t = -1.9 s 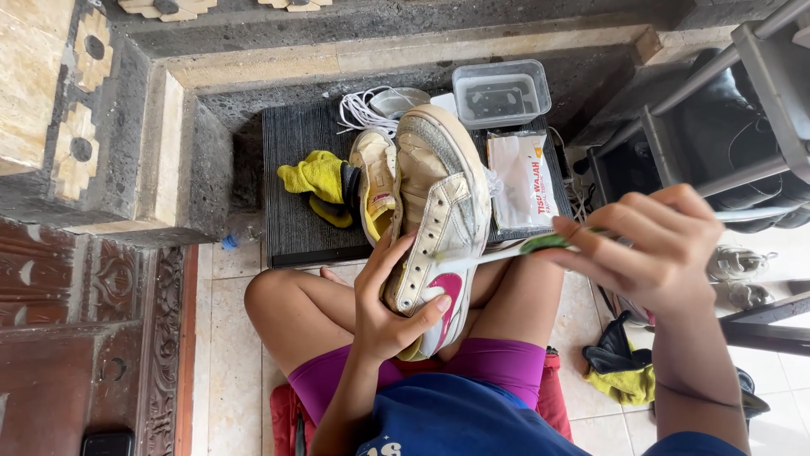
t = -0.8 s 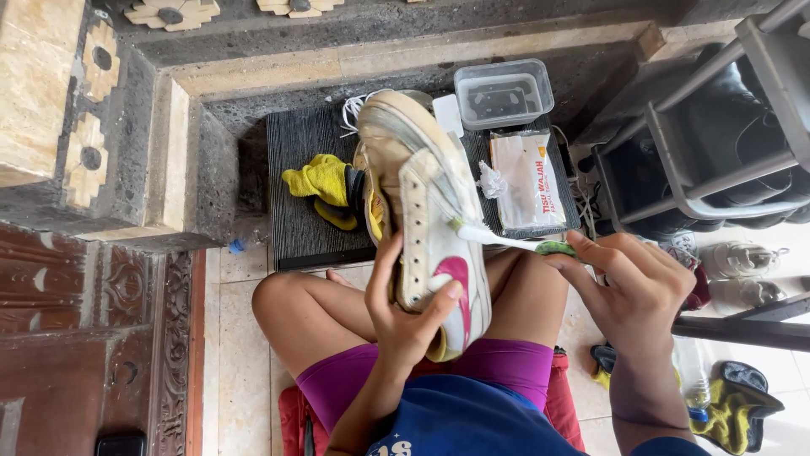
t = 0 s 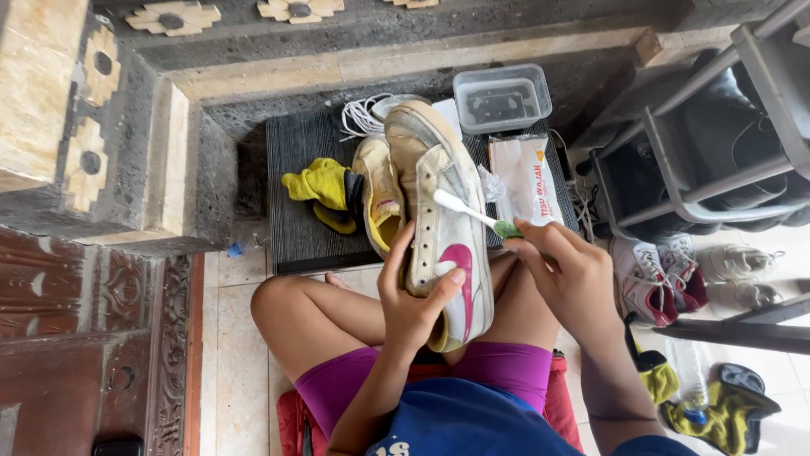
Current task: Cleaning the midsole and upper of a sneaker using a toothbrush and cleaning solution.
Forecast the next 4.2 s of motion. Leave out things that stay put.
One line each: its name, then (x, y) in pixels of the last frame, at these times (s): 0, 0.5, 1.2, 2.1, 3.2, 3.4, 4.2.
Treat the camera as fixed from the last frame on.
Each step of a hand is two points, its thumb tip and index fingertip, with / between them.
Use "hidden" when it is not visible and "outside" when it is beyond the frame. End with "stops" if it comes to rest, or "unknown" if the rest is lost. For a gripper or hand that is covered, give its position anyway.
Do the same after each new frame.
white sneaker with pink swoosh: (440, 225) (421, 226) (423, 222) (414, 223) (405, 214) (406, 214) (409, 231)
white and green toothbrush: (506, 229) (499, 235) (492, 215) (490, 217) (534, 222) (545, 214) (537, 228)
left hand: (462, 276)/(415, 222) (445, 272)/(398, 221) (439, 268)/(398, 211) (435, 261)/(391, 214) (428, 272)/(382, 223) (429, 275)/(383, 226) (398, 277)/(379, 216)
right hand: (508, 243)/(516, 233) (510, 246)/(515, 236) (501, 225)/(507, 216) (498, 231)/(505, 221) (532, 229)/(546, 215) (543, 220)/(561, 208) (531, 234)/(545, 218)

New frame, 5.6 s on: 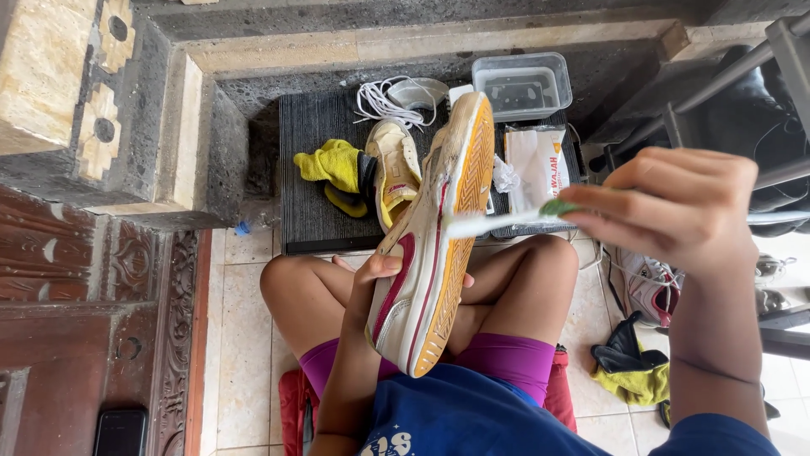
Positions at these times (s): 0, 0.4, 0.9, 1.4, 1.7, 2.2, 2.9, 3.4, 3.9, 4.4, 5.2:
white sneaker with pink swoosh: (430, 236) (434, 238) (443, 246) (437, 238) (443, 241) (423, 239) (400, 233) (390, 226) (388, 223) (393, 223) (406, 223)
white and green toothbrush: (556, 208) (546, 229) (544, 242) (547, 247) (560, 221) (611, 90) (535, 100) (511, 110) (535, 88) (513, 103) (555, 62)
left hand: (395, 265)/(448, 231) (404, 260)/(454, 220) (411, 260)/(457, 224) (394, 262)/(454, 226) (414, 259)/(460, 242) (394, 256)/(450, 237) (371, 257)/(433, 240) (351, 248)/(417, 231) (342, 245)/(411, 231) (351, 246)/(412, 230) (384, 239)/(416, 203)
right hand: (564, 218)/(565, 195) (552, 242)/(555, 220) (548, 255)/(555, 233) (546, 255)/(557, 239) (565, 230)/(575, 213) (620, 105)/(627, 94) (548, 105)/(547, 102) (517, 115)/(518, 114) (540, 91)/(537, 95) (520, 102)/(515, 108) (564, 70)/(560, 71)

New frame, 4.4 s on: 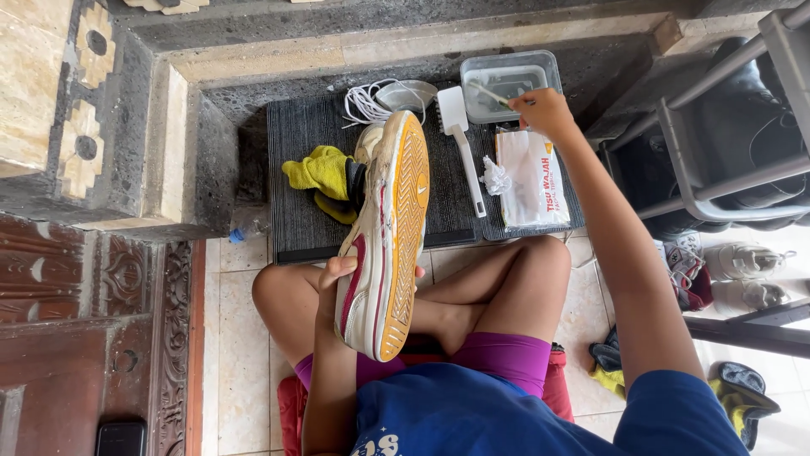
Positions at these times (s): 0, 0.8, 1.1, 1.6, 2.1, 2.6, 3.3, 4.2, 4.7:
white sneaker with pink swoosh: (383, 236) (395, 237) (399, 238) (401, 239) (395, 239) (398, 239) (410, 238) (410, 231) (418, 232)
white and green toothbrush: (506, 103) (548, 60) (541, 79) (546, 56) (535, 77) (534, 87) (493, 194) (510, 206) (529, 212)
left hand: (341, 261)/(404, 241) (372, 256)/(406, 215) (390, 256)/(413, 210) (382, 258)/(413, 226) (379, 263)/(400, 215) (391, 256)/(394, 208) (407, 267)/(394, 208) (411, 270)/(390, 206) (417, 270)/(395, 206)
right hand: (514, 102)/(509, 108) (557, 69)/(554, 70) (550, 87)/(550, 85) (551, 67)/(555, 61) (542, 85)/(546, 82) (541, 99)/(544, 94) (510, 195)/(509, 190) (530, 211)/(544, 219) (548, 218)/(561, 228)

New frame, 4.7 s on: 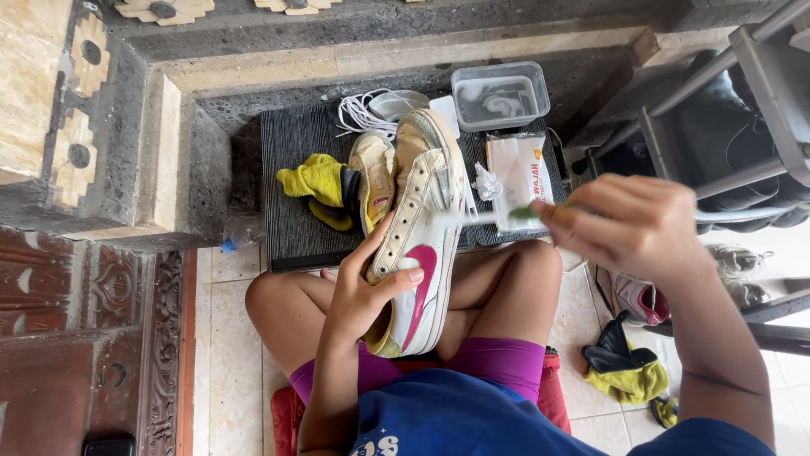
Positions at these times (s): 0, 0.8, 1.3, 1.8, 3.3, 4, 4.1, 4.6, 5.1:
white sneaker with pink swoosh: (418, 234) (412, 229) (418, 242) (430, 259) (448, 277) (451, 277) (447, 277) (447, 262) (455, 257)
white and green toothbrush: (525, 213) (512, 235) (516, 237) (532, 224) (559, 249) (542, 261) (531, 254) (554, 246) (581, 210)
left hand: (417, 271)/(394, 209) (420, 272)/(394, 209) (405, 273)/(400, 214) (413, 272)/(448, 238) (421, 288)/(441, 242) (433, 296)/(441, 241) (431, 296)/(440, 239) (438, 288)/(441, 229) (439, 288)/(445, 222)
right hand: (544, 218)/(557, 228) (522, 233)/(545, 242) (524, 235)/(544, 238) (541, 231)/(553, 223) (570, 254)/(590, 262) (554, 266)/(571, 268) (543, 263)/(562, 265) (566, 260)/(576, 253) (593, 221)/(617, 229)

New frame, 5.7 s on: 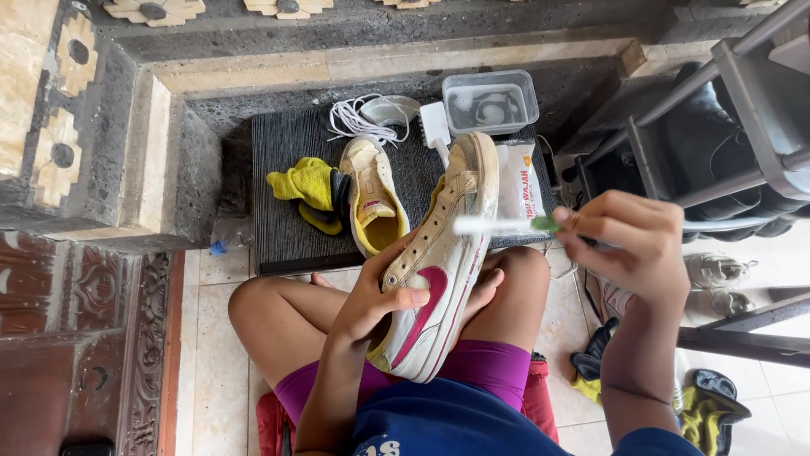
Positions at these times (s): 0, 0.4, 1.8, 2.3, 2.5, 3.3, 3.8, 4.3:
white sneaker with pink swoosh: (438, 260) (426, 257) (434, 275) (444, 300) (446, 303) (440, 306) stops
white and green toothbrush: (545, 224) (532, 214) (545, 234) (553, 280) (575, 255) (580, 227) (553, 244) (560, 243)
left hand: (424, 294)/(431, 231) (415, 290)/(416, 228) (419, 306)/(427, 245) (428, 330)/(438, 268) (431, 333)/(440, 269) (423, 327)/(455, 278) (419, 333)/(449, 289) (418, 332)/(449, 279)
right hand: (548, 229)/(567, 232) (541, 219)/(560, 228) (560, 245)/(579, 253) (572, 288)/(564, 276) (581, 277)/(581, 264) (592, 238)/(590, 223) (562, 256)/(565, 240) (570, 252)/(573, 239)

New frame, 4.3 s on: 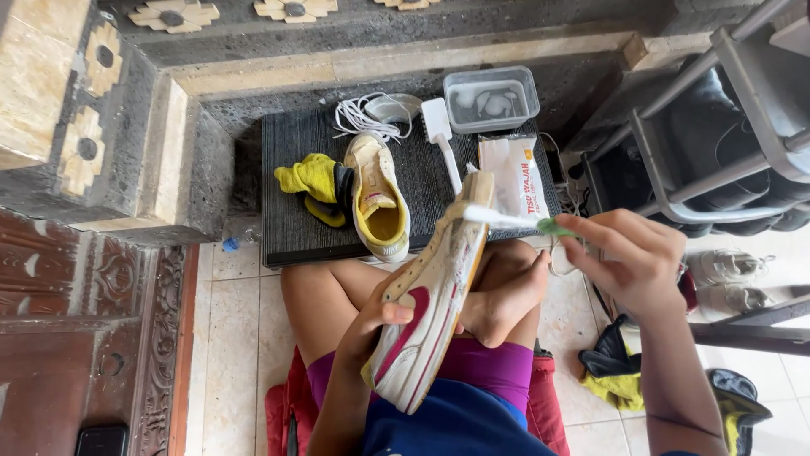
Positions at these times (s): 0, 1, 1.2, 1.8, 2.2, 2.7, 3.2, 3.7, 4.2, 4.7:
white sneaker with pink swoosh: (430, 294) (422, 276) (427, 274) (431, 232) (439, 212) (452, 214) stops
white and green toothbrush: (551, 227) (540, 208) (528, 236) (489, 213) (511, 194) (514, 204) (488, 197) (479, 197) (482, 193) (485, 200)
left hand: (411, 314)/(444, 265) (408, 284)/(442, 248) (410, 281)/(438, 243) (407, 232)/(454, 233) (432, 226)/(458, 204) (447, 240)/(434, 200) (452, 235)/(436, 199) stops
right hand: (561, 235)/(563, 222) (546, 222)/(548, 208) (536, 249)/(537, 237) (496, 227)/(494, 211) (521, 207)/(517, 188) (523, 223)/(520, 207) (494, 218)/(493, 218) stops

